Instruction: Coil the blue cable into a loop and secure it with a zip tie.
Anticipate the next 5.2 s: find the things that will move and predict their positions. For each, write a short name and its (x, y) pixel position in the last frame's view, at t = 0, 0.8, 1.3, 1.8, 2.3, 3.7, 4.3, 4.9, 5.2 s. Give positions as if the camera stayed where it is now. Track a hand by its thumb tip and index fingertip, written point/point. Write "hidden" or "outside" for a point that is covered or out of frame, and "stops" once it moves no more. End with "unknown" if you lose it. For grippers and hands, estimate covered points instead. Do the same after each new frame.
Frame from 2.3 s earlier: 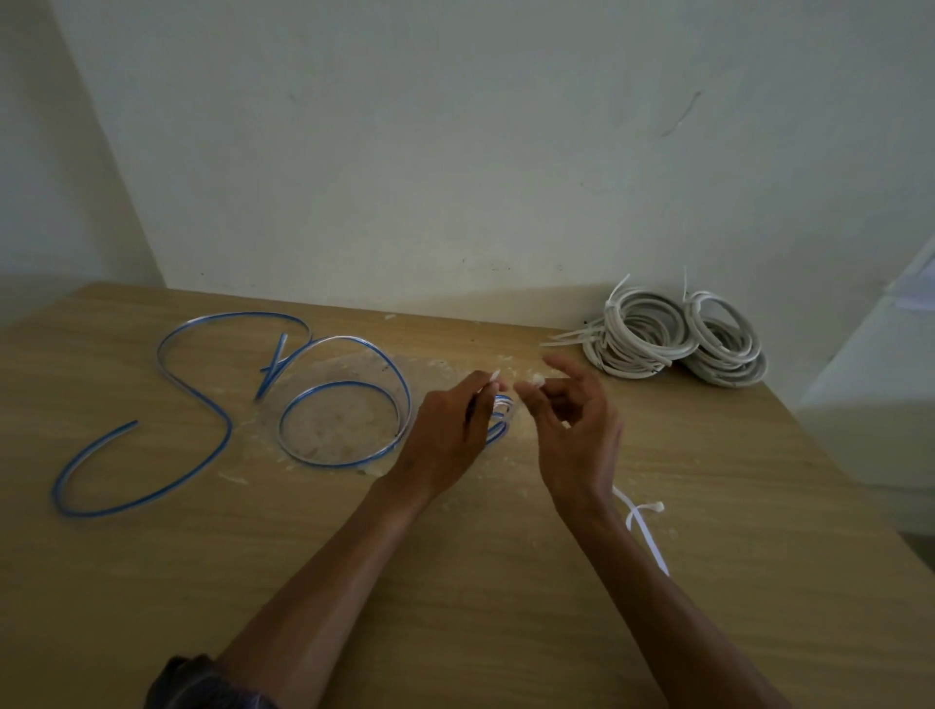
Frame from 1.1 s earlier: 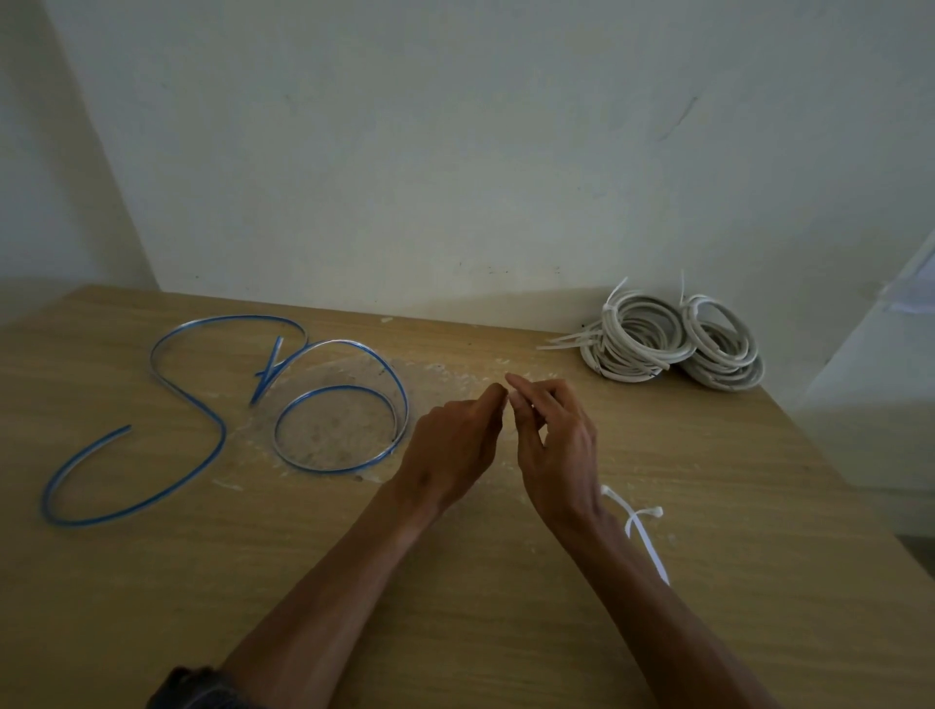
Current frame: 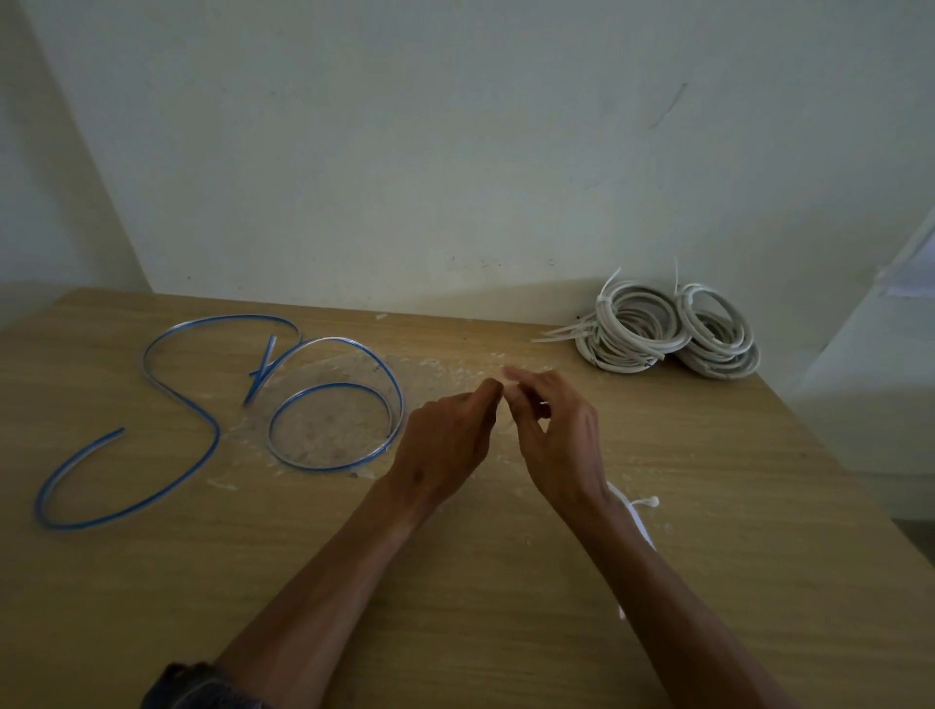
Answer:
blue cable: hidden (501, 439) (499, 455) (498, 463) (510, 455) (526, 482) (498, 448) (556, 389) (655, 303)
white zip tie: hidden (508, 408) (518, 421) (507, 395) (537, 384) (533, 375) (488, 367) (563, 318) (684, 247)
left hand: (495, 405)/(499, 389) (499, 404)/(504, 421) (504, 393)/(512, 405) (495, 398)/(507, 418) (520, 404)/(528, 409) (526, 416)/(538, 434) (473, 385)/(492, 409) (485, 359)/(527, 384) (588, 387)/(576, 382)
right hand: (508, 391)/(508, 365) (511, 399)/(506, 398) (519, 396)/(516, 398) (517, 391)/(511, 388) (527, 385)/(524, 380) (530, 394)/(527, 404) (491, 416)/(493, 393) (559, 386)/(576, 372) (681, 318)/(689, 327)

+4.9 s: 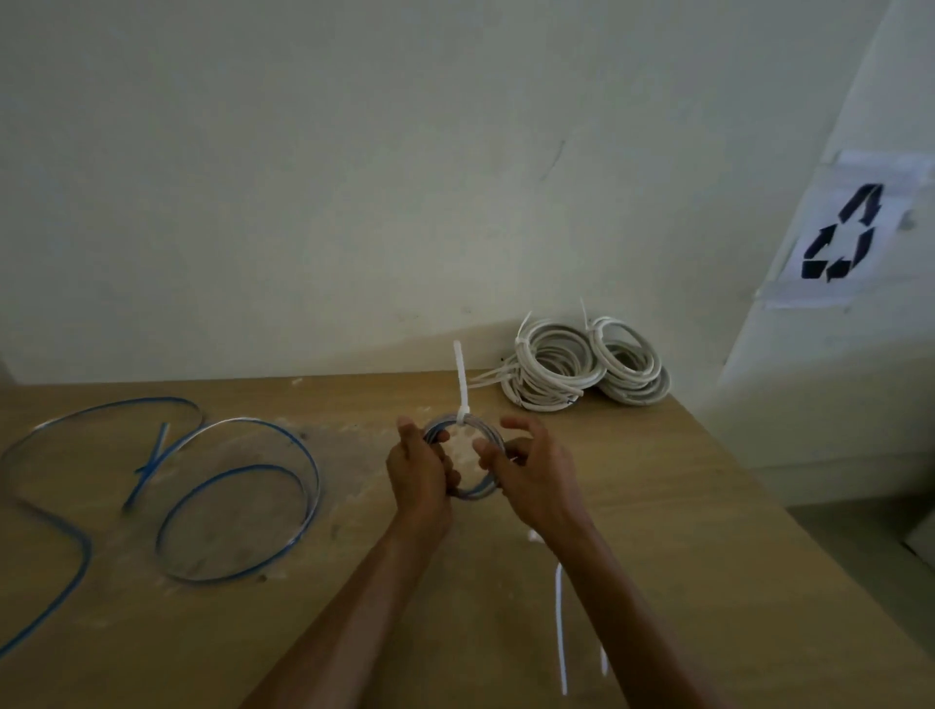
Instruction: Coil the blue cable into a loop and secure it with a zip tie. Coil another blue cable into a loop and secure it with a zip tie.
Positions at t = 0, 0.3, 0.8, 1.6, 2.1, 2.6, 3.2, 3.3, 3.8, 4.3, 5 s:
blue cable: (465, 456) (560, 350) (562, 348) (552, 353) stops
white zip tie: (462, 382) (578, 295) (566, 302) (552, 307) stops
blue cable: (234, 494) (234, 494) (234, 494) (253, 464) (339, 446) (319, 451) (312, 452) (316, 462) (285, 452) (289, 495) (306, 476)
left hand: (403, 421)/(448, 442) (511, 436)/(503, 429) (530, 488)/(515, 450) (322, 498)/(333, 491) (290, 461)/(303, 475) (257, 461)/(237, 441) (267, 468)/(289, 463) (262, 466)/(291, 458) (272, 459)/(315, 452) (244, 469)/(273, 460) (219, 456)/(225, 472)
right hand: (479, 442)/(495, 424) (591, 355)/(599, 364) (587, 353)/(605, 347) (333, 462)/(348, 493) (407, 403)/(402, 444) (387, 390)/(390, 437) (355, 412)/(381, 466) (331, 430)/(388, 483) (307, 463)/(305, 468) (323, 486)/(303, 481) (388, 536)/(364, 541)

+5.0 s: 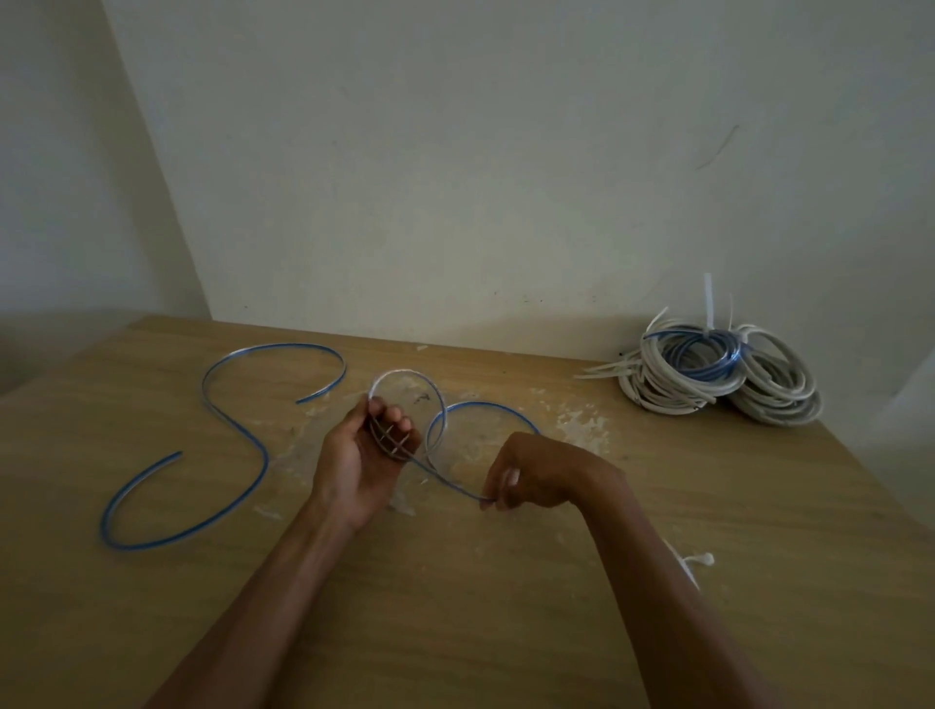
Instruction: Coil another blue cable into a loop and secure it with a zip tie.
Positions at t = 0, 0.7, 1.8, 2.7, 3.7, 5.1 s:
blue cable: (441, 431) (447, 421) (471, 444) (403, 417) (436, 415) (433, 491)
left hand: (373, 401)/(381, 414) (374, 399)/(388, 416) (384, 400)/(398, 427) (354, 406)/(367, 416) (389, 398)/(407, 422) (412, 417)/(431, 415)
right hand: (504, 501)/(481, 501) (506, 420)/(542, 393) (525, 381)/(512, 388) (408, 457)/(419, 445) (492, 381)/(486, 375) (419, 417)/(413, 404)

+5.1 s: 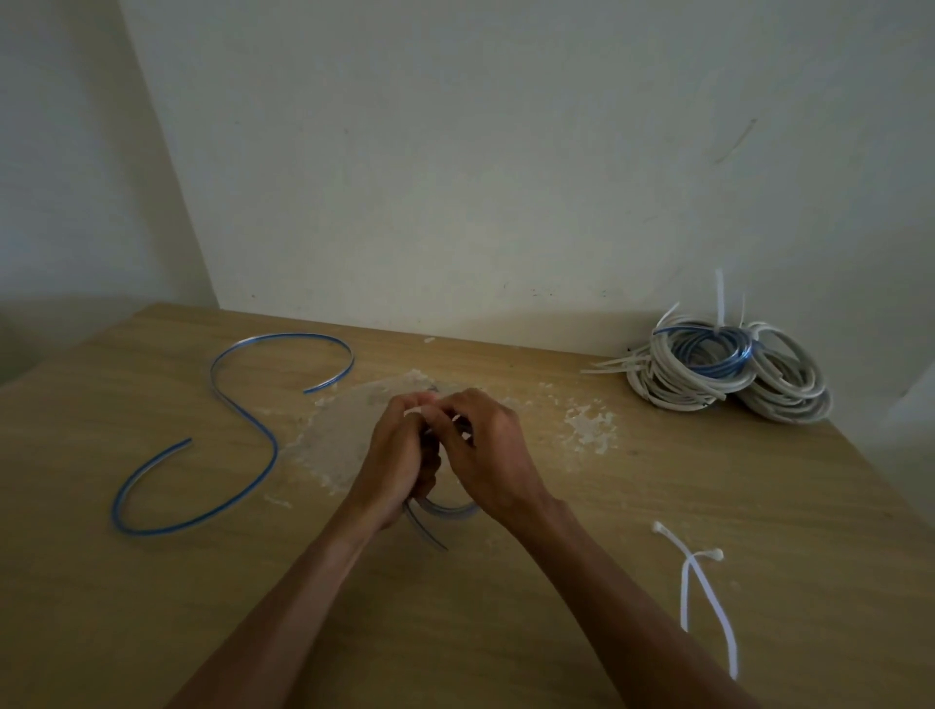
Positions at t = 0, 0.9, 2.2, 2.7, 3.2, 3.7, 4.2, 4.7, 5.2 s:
blue cable: (444, 482) (502, 449) (512, 466) (515, 466) (505, 465) (515, 484) (489, 454) (471, 469) (485, 460)
white zip tie: (709, 591) (709, 591) (531, 384) (530, 402) (530, 428) (498, 464) (471, 451) (466, 463) (486, 410)
left hand: (424, 408)/(442, 406) (468, 407)/(475, 436) (480, 410)/(490, 455) (478, 411)/(478, 445) (474, 404)/(473, 440) (503, 414)/(513, 451) (457, 405)/(455, 425) (461, 414)/(469, 436) (477, 394)/(486, 379)
right hand: (431, 408)/(425, 395) (516, 400)/(508, 411) (566, 375)/(576, 376) (571, 368)/(571, 375) (548, 389)/(552, 400) (521, 388)/(527, 407) (495, 405)/(481, 393) (457, 486)/(444, 459) (487, 399)/(478, 417)

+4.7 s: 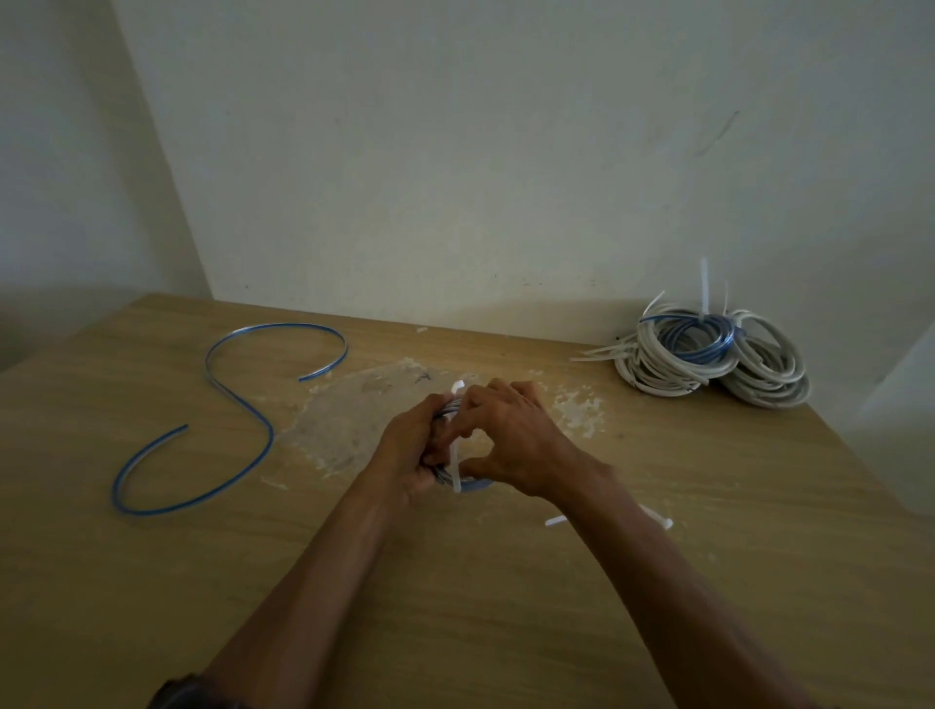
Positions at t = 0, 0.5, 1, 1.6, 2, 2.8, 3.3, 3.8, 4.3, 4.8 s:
blue cable: (462, 450) (475, 440) (469, 434) (465, 433) (467, 415) (449, 424) (457, 416) (468, 431) (469, 426) (467, 421)
white zip tie: (454, 439) (471, 387) (478, 389) (476, 388) (472, 379) (458, 388) (477, 390) (487, 398) stops
left hand: (453, 398)/(460, 420) (468, 377)/(476, 363) (473, 381)/(480, 375) (473, 380)/(476, 385) (432, 373)/(449, 375) (448, 369)/(444, 388) (474, 381)/(471, 386) (481, 389)/(480, 390) (483, 389)/(480, 391) (481, 388)/(475, 383)
right hand: (448, 466)/(436, 441) (477, 382)/(468, 400) (486, 378)/(475, 406) (483, 395)/(474, 410) (488, 386)/(488, 386) (463, 388)/(463, 388) (478, 381)/(473, 412) (488, 389)/(486, 417) stops

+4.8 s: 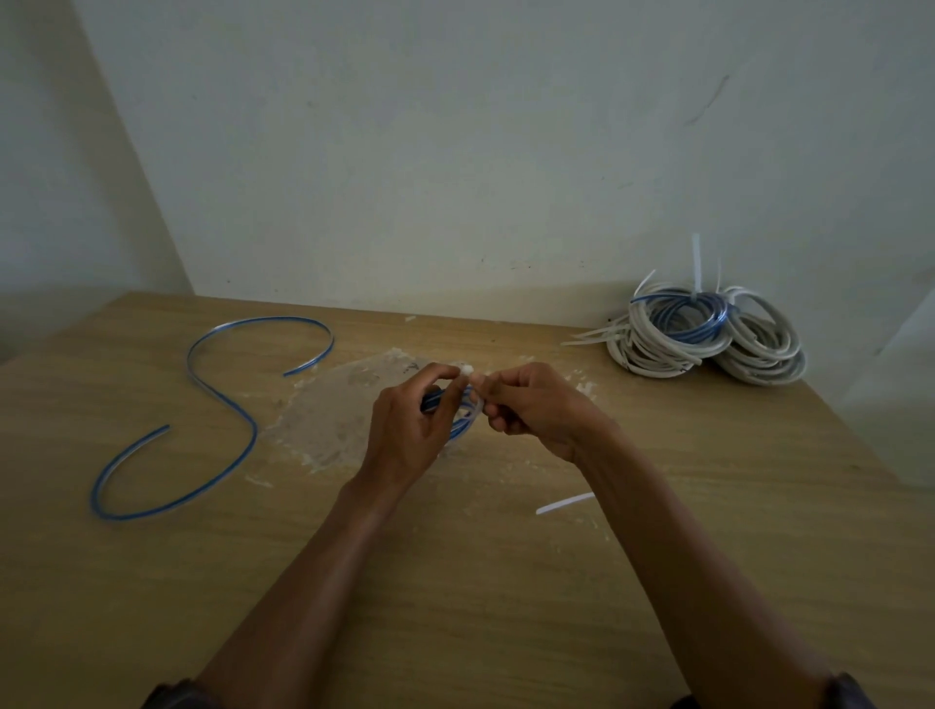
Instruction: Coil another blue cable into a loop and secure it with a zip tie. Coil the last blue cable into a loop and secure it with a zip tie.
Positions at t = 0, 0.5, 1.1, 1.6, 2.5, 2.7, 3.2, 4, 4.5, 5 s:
blue cable: (451, 411) (458, 406) (487, 442) (501, 455) (518, 453) (498, 434) (507, 427) (629, 335) (694, 302) (689, 307)
white zip tie: (473, 389) (483, 390) (499, 396) (499, 393) (511, 352) (474, 341) (488, 336) (639, 286) (694, 314) hidden
left hand: (465, 376)/(459, 371) (473, 378)/(471, 378) (493, 393)/(503, 403) (494, 383)/(510, 403) (500, 389)/(520, 391) (480, 371)/(498, 373) (486, 372)/(503, 369) (564, 399)/(552, 374) (564, 436)/(562, 405) (346, 418)/(328, 387)
right hand: (470, 378)/(473, 408) (479, 358)/(481, 397) (505, 360)/(501, 372) (501, 352)/(496, 358) (500, 355)/(494, 360) (494, 360)/(479, 354) (513, 377)/(487, 397) (662, 331)/(654, 336) (692, 314)/(710, 338) (448, 388)/(446, 391)

